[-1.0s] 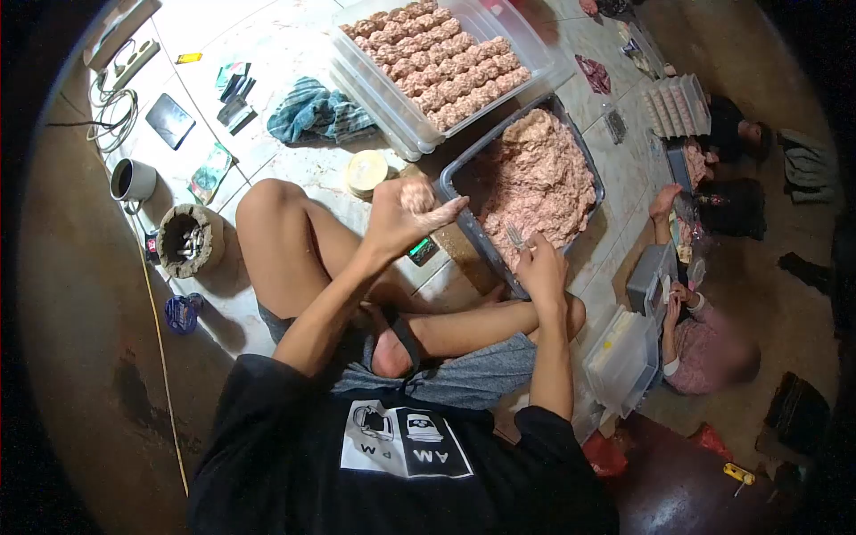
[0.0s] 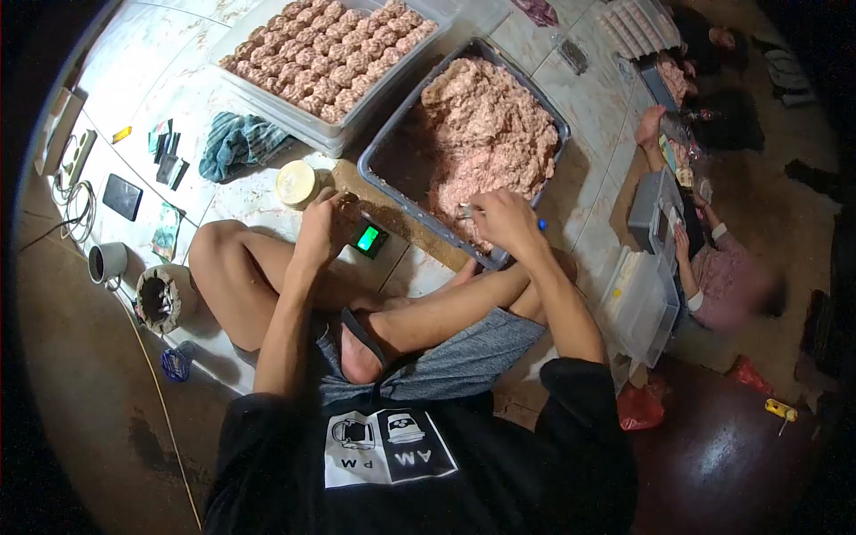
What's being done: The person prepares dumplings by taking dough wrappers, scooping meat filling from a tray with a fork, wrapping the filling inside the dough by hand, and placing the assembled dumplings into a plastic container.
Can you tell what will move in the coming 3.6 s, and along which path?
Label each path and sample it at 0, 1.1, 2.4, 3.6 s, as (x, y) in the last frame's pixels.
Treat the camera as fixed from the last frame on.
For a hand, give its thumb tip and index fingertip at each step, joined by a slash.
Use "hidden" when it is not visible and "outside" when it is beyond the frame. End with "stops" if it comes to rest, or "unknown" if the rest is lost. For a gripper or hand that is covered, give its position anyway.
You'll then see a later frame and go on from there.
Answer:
metal fork with blue handle: (472, 211) (489, 228) (416, 219) (379, 235)
round dough wrapper: hidden hidden (276, 177) (342, 213)
scoop of pink meat filling: hidden (471, 235) (391, 196) (347, 207)
left hand: (350, 214)/(354, 202) (301, 193)/(297, 180) (247, 171)/(289, 151) (297, 190)/(350, 185)
right hand: (478, 209)/(477, 205) (487, 225)/(483, 215) (428, 233)/(426, 218) (392, 239)/(399, 238)

